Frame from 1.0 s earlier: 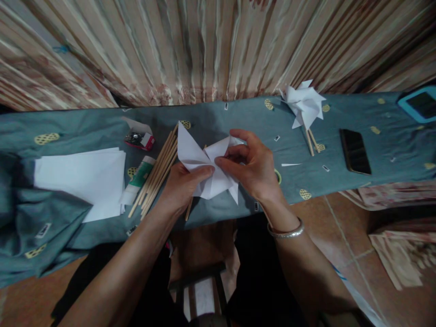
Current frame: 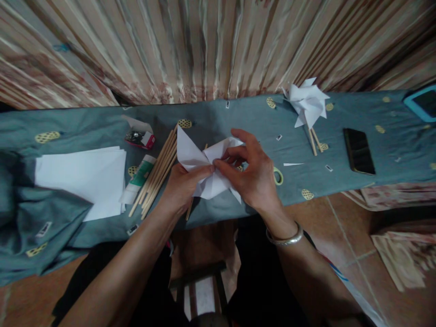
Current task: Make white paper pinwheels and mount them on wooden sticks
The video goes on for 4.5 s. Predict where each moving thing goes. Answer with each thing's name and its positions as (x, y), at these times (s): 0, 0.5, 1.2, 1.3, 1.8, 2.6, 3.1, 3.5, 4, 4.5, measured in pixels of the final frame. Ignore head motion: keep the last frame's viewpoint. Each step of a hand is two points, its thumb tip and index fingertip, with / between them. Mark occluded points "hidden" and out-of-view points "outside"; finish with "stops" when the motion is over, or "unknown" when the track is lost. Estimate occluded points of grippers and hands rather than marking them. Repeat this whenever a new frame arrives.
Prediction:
white paper pinwheel: (208, 163) (193, 150) (194, 147) (194, 148) (199, 151) (204, 153) (203, 156) (202, 157) stops
metal thumbtack: hidden (239, 179) (235, 179) (235, 179) (232, 179) (226, 165) (213, 163) (208, 164) stops
left hand: (217, 166)/(211, 160) (201, 156)/(191, 153) (199, 154)/(189, 153) (200, 155)/(189, 152) (206, 157)/(196, 154) (207, 161)/(201, 155) (210, 161)/(203, 154) (212, 164)/(205, 160) (209, 165)/(205, 162) (209, 167)/(203, 163)
right hand: (216, 162)/(228, 132) (256, 152)/(251, 149) (234, 182)/(230, 187) (231, 182)/(226, 188) (235, 182)/(231, 179) (230, 165)/(228, 161) (215, 167)/(218, 161) (212, 168)/(215, 161) (211, 169)/(214, 164) (212, 170)/(215, 165)

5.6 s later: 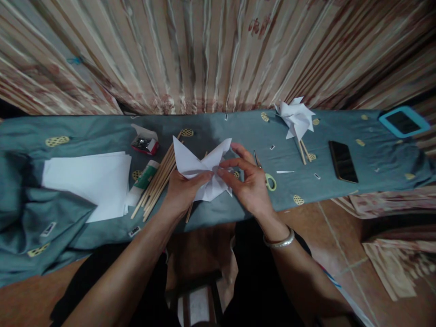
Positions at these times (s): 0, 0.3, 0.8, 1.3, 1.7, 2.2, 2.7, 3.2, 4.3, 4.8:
white paper pinwheel: (209, 167) (209, 168) (206, 167) (206, 167) (186, 152) (193, 156) (200, 161) (205, 165) (205, 170) (205, 169)
metal thumbtack: (217, 167) (216, 168) (215, 171) hidden hidden hidden hidden (219, 171) (211, 174) (210, 174)
left hand: (217, 172)/(210, 167) (218, 174)/(211, 168) (216, 173)/(210, 166) (216, 174)/(209, 166) (192, 158)/(181, 158) (197, 162)/(188, 159) (203, 167)/(195, 163) (209, 169)/(201, 165) (209, 173)/(207, 174) (208, 173)/(207, 172)
right hand: (219, 171)/(220, 169) (218, 172)/(221, 173) (217, 171)/(219, 172) (215, 171)/(217, 173) (249, 158)/(244, 155) (227, 176)/(221, 178) (229, 174)/(225, 173) (219, 174)/(220, 169) (213, 177)/(215, 174) (211, 177)/(219, 167)

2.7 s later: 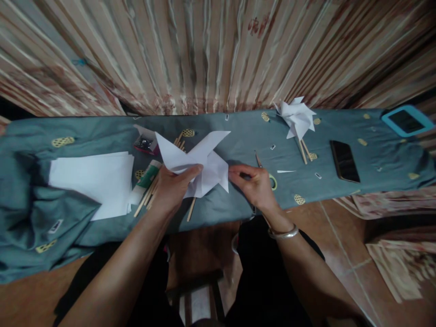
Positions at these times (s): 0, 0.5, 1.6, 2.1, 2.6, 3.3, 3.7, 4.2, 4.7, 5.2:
white paper pinwheel: (200, 161) (205, 164) (204, 169) (205, 168) (207, 169) (207, 169) (205, 170) (207, 170) (212, 169) (216, 168)
metal thumbtack: hidden (219, 170) (211, 173) (210, 173) (212, 174) hidden hidden hidden hidden hidden
left hand: (203, 166)/(195, 162) (209, 169)/(201, 164) (209, 172)/(207, 173) (208, 173)/(207, 171) (211, 175)/(208, 170) (210, 173)/(204, 171) (207, 174)/(206, 173) (209, 174)/(204, 172) (216, 173)/(214, 172) (219, 173)/(215, 171)
right hand: (229, 173)/(225, 172) (218, 173)/(219, 168) (213, 176)/(214, 173) (211, 176)/(219, 166) (214, 177)/(225, 148) (211, 174)/(226, 147) (212, 175)/(214, 167) (215, 175)/(216, 170) (219, 176)/(219, 172) (223, 175)/(223, 172)

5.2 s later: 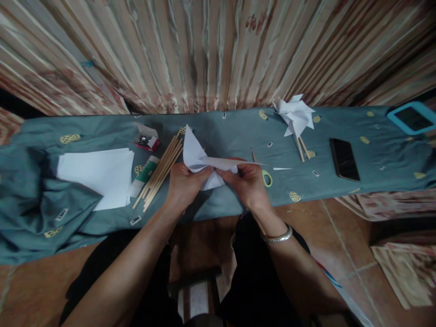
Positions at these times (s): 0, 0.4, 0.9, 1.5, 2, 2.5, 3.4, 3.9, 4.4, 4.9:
white paper pinwheel: (209, 163) (210, 162) (210, 160) (211, 161) (211, 162) (212, 163) (213, 164) (212, 163) (230, 164) (218, 187)
wooden stick: hidden hidden hidden hidden hidden hidden hidden hidden (194, 181) (188, 154)
left hand: (213, 168)/(209, 166) (214, 165)/(208, 163) (214, 165)/(210, 163) (215, 166)/(212, 164) (214, 165)/(211, 165) (215, 166)/(211, 168) (216, 167)/(211, 164) (217, 168)/(212, 166) (200, 171)/(197, 168) (191, 159)/(188, 156)
right hand: (215, 170)/(216, 167) (215, 168)/(219, 165) (215, 166)/(218, 168) (216, 167)/(223, 175) (217, 167)/(218, 169) (216, 167)/(216, 167) (218, 166)/(219, 165) (216, 166)/(219, 167) (239, 168)/(239, 165) (231, 191)/(225, 185)

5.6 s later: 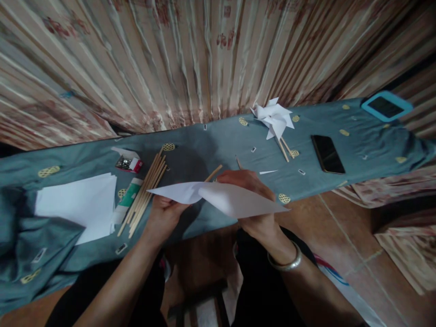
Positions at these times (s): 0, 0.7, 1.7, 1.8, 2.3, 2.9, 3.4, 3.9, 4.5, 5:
white paper pinwheel: (211, 194) (213, 195) (214, 194) (214, 194) (214, 194) (216, 186) (211, 179) (211, 181) (212, 182) (197, 198)
wooden stick: (208, 178) (212, 178) (216, 177) (217, 177) (217, 176) (220, 175) (193, 193) (192, 195) (193, 198) (184, 254)
metal thumbtack: hidden hidden hidden hidden hidden hidden hidden (213, 180) (215, 178) (209, 194)
left hand: (199, 196)/(195, 193) (199, 194)/(191, 191) (199, 197)/(194, 201) (198, 197)/(193, 201) (196, 199)/(193, 199) (196, 198)/(197, 200) (194, 197)/(199, 193) (190, 199)/(197, 195) (191, 206)/(200, 202) (196, 230)/(198, 219)
right hand: (222, 197)/(217, 183) (230, 195)/(220, 184) (232, 194)/(222, 184) (231, 192)/(222, 184) (229, 193)/(221, 184) (222, 188)/(221, 181) (216, 181)/(216, 173) (214, 182)/(216, 177) (215, 182)/(215, 177) (199, 195)/(200, 186)

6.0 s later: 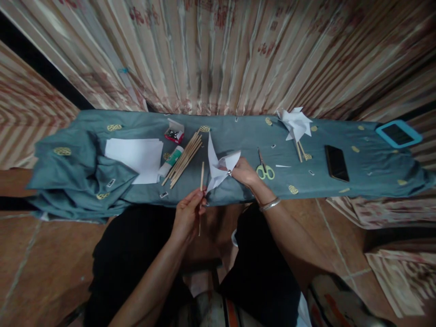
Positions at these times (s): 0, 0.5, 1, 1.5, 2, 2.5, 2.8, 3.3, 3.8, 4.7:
white paper pinwheel: (219, 169) (222, 162) (225, 156) (225, 154) (225, 152) stops
wooden stick: (201, 195) (206, 158) (224, 137) stops
metal thumbtack: (229, 174) (226, 167) (227, 158) (226, 155) (231, 149) (230, 151) (231, 152) (230, 153) (230, 154) (226, 155)
left hand: (208, 192)/(206, 189) (220, 163)/(216, 157) (225, 158)/(220, 156) (226, 159)/(222, 156) (223, 157)/(219, 154) (223, 157)/(221, 154) (224, 154)/(221, 154) stops
right hand: (219, 170)/(219, 170) (224, 168)/(221, 163) (228, 166)/(227, 160) (231, 151)/(227, 155) (245, 146)/(244, 146) (230, 151)/(233, 153) (231, 153)/(233, 154) (230, 152)/(232, 155) (231, 154)/(232, 157) (225, 155)/(227, 160)

